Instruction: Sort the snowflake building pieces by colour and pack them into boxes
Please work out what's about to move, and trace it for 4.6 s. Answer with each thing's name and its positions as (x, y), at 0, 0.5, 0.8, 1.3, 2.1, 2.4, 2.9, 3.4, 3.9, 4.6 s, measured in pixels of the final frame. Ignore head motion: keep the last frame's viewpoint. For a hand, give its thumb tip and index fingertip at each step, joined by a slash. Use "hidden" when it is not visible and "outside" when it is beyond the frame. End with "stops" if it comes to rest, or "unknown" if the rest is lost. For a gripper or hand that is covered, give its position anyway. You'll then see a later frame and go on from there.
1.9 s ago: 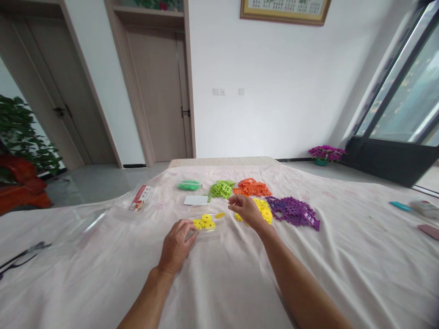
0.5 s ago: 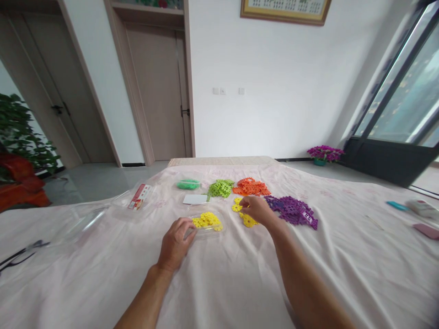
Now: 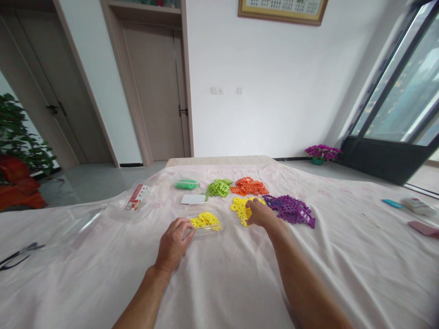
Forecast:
yellow snowflake piece: hidden (243, 218) (228, 203) hidden hidden hidden hidden hidden hidden hidden
yellow snowflake piece: hidden hidden hidden (243, 213) (220, 207) hidden hidden hidden hidden hidden
right hand: (250, 224)/(247, 209) (249, 220)/(245, 214) (230, 205)/(233, 203) (245, 216)/(245, 210) (227, 206)/(228, 206) (249, 204)/(248, 200) (251, 218)/(254, 207) (243, 209)/(246, 206) (237, 206)/(234, 202) (239, 211)/(241, 206)

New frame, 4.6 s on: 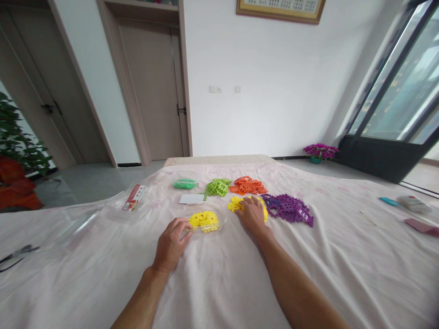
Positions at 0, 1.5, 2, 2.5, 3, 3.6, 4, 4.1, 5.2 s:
left hand: (190, 230)/(191, 230) (195, 232)/(190, 216) stops
right hand: (237, 210)/(240, 206) (233, 206)/(231, 204) (230, 196)/(227, 203) (235, 202)/(237, 197) (237, 200)/(237, 203) (227, 198)/(225, 196) (239, 218)/(236, 205) (239, 217)/(237, 205) (234, 206)/(235, 204)

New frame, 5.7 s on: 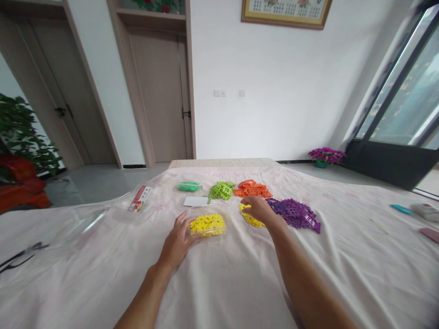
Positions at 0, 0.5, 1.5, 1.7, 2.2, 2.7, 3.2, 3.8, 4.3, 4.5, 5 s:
yellow snowflake piece: hidden hidden (240, 212) (239, 212) (236, 215) (233, 216) (231, 215) (233, 206) (217, 270) stops
left hand: (197, 232)/(195, 220) (196, 232)/(195, 220) (196, 233)/(195, 220) (196, 232)/(195, 220) (195, 233)/(195, 220) (196, 233)/(195, 220) (196, 233)/(195, 220) (197, 232)/(195, 220) (196, 232)/(195, 220) (196, 233)/(195, 221) (219, 260)/(216, 245)
right hand: (244, 211)/(241, 205) (250, 222)/(248, 210) (242, 218)/(244, 207) (242, 218)/(244, 208) (240, 220)/(241, 212) (232, 218)/(237, 215) (233, 223)/(232, 212) (231, 201)/(230, 201) (250, 205)/(248, 201) (260, 217)/(261, 210) (256, 226)/(256, 216)

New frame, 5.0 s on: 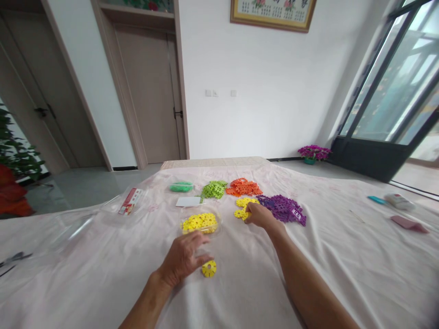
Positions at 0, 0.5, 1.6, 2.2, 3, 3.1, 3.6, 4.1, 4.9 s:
yellow snowflake piece: (209, 268) (207, 252) hidden hidden hidden hidden hidden hidden hidden
yellow snowflake piece: hidden hidden (257, 219) (256, 218) (228, 207) (217, 211) hidden hidden hidden
left hand: (210, 257)/(208, 243) (212, 254)/(209, 251) (191, 231)/(191, 221) stops
right hand: (247, 222)/(247, 213) (249, 218)/(249, 216) (257, 218)/(259, 209) (257, 219)/(258, 213) (232, 206)/(235, 206) (222, 210)/(223, 208) (243, 210)/(239, 202) (245, 215)/(242, 212) (238, 220)/(239, 217)

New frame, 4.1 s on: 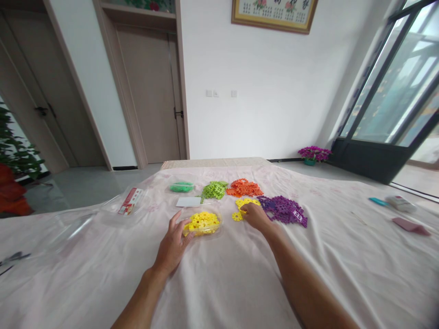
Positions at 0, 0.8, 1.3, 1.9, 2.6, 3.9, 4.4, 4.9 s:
yellow snowflake piece: (237, 217) (236, 218) (215, 217) hidden hidden hidden hidden hidden
right hand: (246, 215)/(243, 212) (239, 221)/(239, 217) (225, 211)/(222, 205) (241, 214)/(240, 215) (241, 220)/(236, 218) (242, 213)/(239, 202) (238, 207)/(236, 200) (239, 203)/(239, 207)

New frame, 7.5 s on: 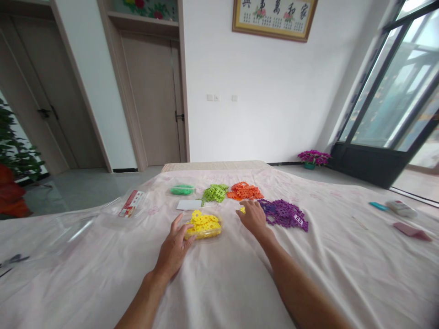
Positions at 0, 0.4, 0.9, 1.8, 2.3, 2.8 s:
left hand: (192, 234)/(193, 228) (192, 235)/(193, 228) (192, 235)/(194, 228) (189, 233)/(188, 236) (192, 235)/(192, 236) (190, 234)/(189, 224)
right hand: (239, 210)/(240, 204) (252, 215)/(253, 212) (256, 207)/(252, 205) (235, 207)/(231, 207) (253, 208)/(251, 208) (246, 215)/(247, 213)

